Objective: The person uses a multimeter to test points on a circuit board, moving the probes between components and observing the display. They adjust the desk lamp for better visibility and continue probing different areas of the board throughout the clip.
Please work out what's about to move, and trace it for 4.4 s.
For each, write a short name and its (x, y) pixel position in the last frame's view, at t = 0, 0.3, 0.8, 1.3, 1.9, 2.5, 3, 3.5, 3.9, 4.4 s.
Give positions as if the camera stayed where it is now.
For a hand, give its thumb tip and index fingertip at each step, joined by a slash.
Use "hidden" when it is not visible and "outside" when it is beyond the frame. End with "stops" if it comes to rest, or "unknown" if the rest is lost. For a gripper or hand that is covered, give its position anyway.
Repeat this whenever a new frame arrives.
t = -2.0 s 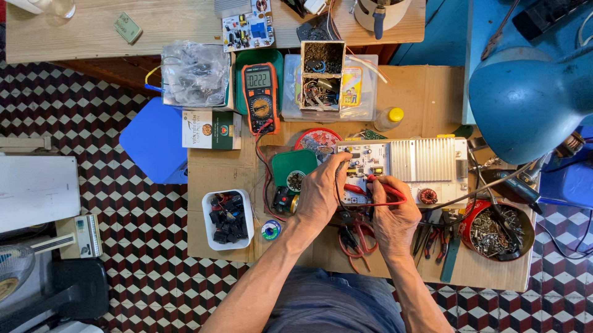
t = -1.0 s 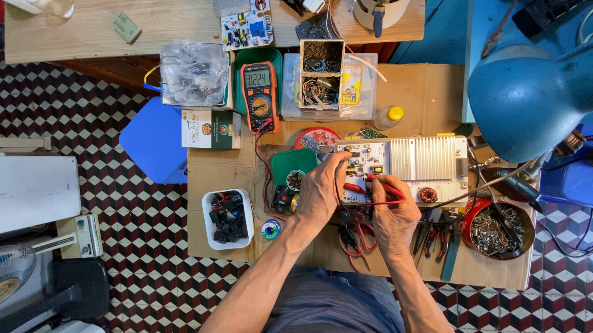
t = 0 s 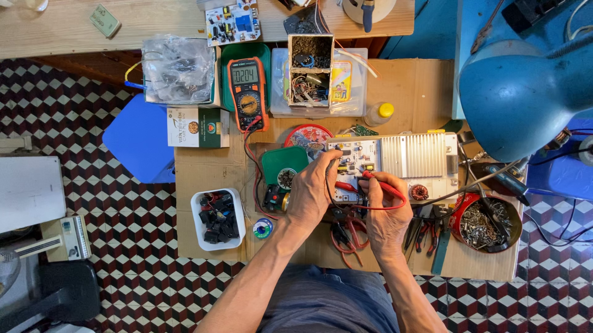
red multimeter probe: (383, 184) (384, 180) (385, 171) stops
right hand: (373, 183)/(375, 175) (373, 178)/(378, 171) (374, 168)/(379, 165) stops

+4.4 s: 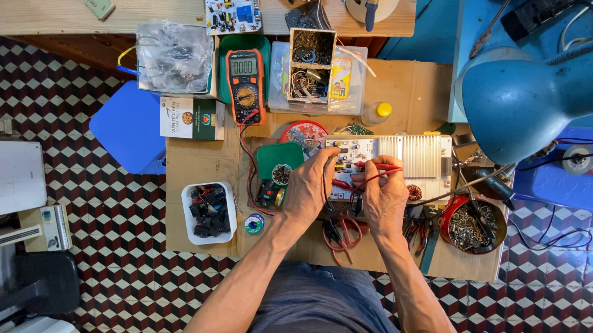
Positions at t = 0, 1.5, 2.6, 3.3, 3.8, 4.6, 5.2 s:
red multimeter probe: (380, 166) (372, 162) stops

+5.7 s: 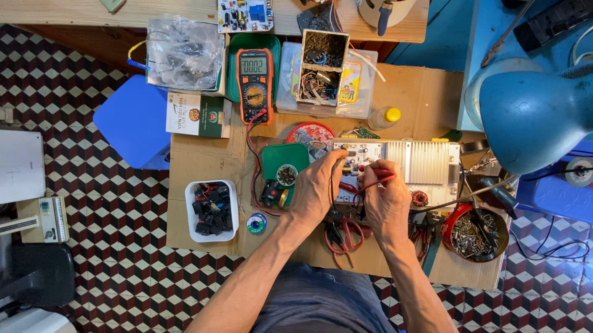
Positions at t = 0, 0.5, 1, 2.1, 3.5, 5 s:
red multimeter probe: (378, 172) (384, 183) (391, 225) (307, 225) (332, 185) (338, 176)
black multimeter probe: (337, 163) (334, 164) (321, 203) (302, 240) (319, 194) (326, 187)
white circuit board with large heatsink: (396, 175) (396, 175) (396, 175) (396, 175) (407, 182) (414, 182)
left hand: (344, 164)/(343, 153) (341, 166)/(342, 153) (333, 201)/(334, 191) (315, 229)/(316, 234) (336, 177)/(342, 176) (343, 175)/(341, 197)
right hand: (366, 171)/(372, 167) (372, 180)/(377, 174) (377, 215)/(382, 207) (453, 248)/(445, 236) (450, 231)/(440, 218) (554, 119)/(569, 94)

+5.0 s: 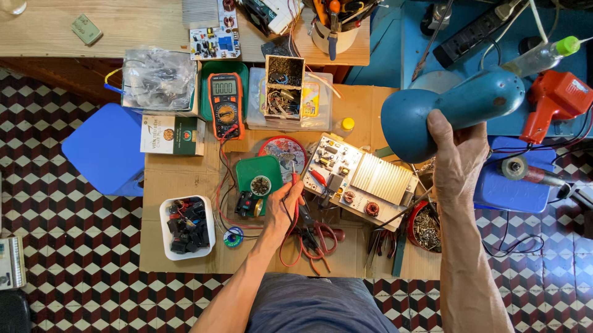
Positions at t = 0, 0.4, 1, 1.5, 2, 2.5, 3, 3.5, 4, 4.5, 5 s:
red multimeter probe: (296, 183) (293, 185) (301, 214) (353, 229) (376, 217) (360, 197) (336, 191) (334, 192) (334, 191) (286, 207) (282, 222)
black multimeter probe: (286, 194) (283, 194) (294, 215) (283, 219) (263, 197) (281, 190) (302, 185) (306, 188) (308, 193) (278, 233) (276, 242)
left hand: (300, 182)/(301, 202) (296, 185)/(300, 200) (307, 217)/(311, 209) (297, 225)/(294, 206) (252, 205)/(257, 191) (291, 190)/(294, 179) (312, 185)/(311, 172) (317, 188)/(317, 176) (316, 194)/(317, 181) (268, 220)/(285, 212) (269, 220)/(284, 222)
right hand: (434, 120)/(451, 103) (450, 116)/(464, 95) (308, 234)/(305, 224) (350, 244)/(352, 225) (382, 232)/(385, 216) (357, 202)/(358, 189) (333, 195)/(337, 186) (330, 196)/(337, 188) (330, 197)/(337, 187) (289, 242)/(278, 208) (292, 253)/(276, 222)

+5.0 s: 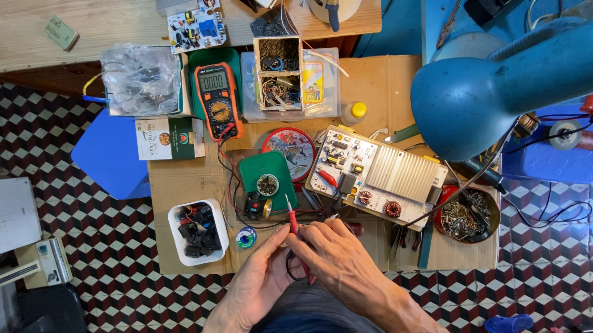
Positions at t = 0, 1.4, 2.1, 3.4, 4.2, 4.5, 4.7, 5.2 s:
red multimeter probe: (296, 231) (254, 209) (302, 194) (319, 193) stops
black multimeter probe: (291, 253) (363, 246) (364, 209) (356, 190) stops
left hand: (281, 228)/(298, 228) (277, 212)/(263, 195) (314, 191)/(312, 180) (329, 190)/(327, 176) stops
right hand: (309, 266)/(289, 232) (335, 255)/(348, 250) (356, 207)/(361, 199) (348, 190)/(356, 180) stops

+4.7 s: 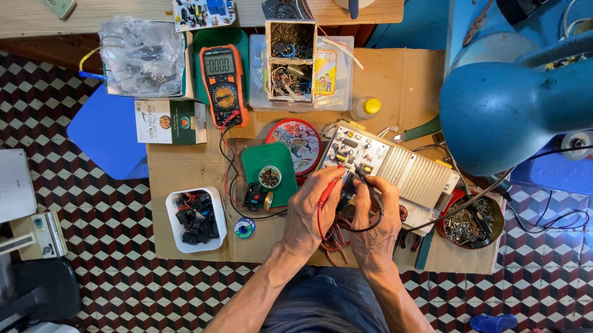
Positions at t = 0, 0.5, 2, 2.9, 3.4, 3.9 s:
right hand: (362, 190)/(370, 178) (361, 186)/(369, 176) (358, 185)/(364, 173) (358, 180)/(366, 168) (359, 179)/(366, 168) (363, 178)/(368, 168)

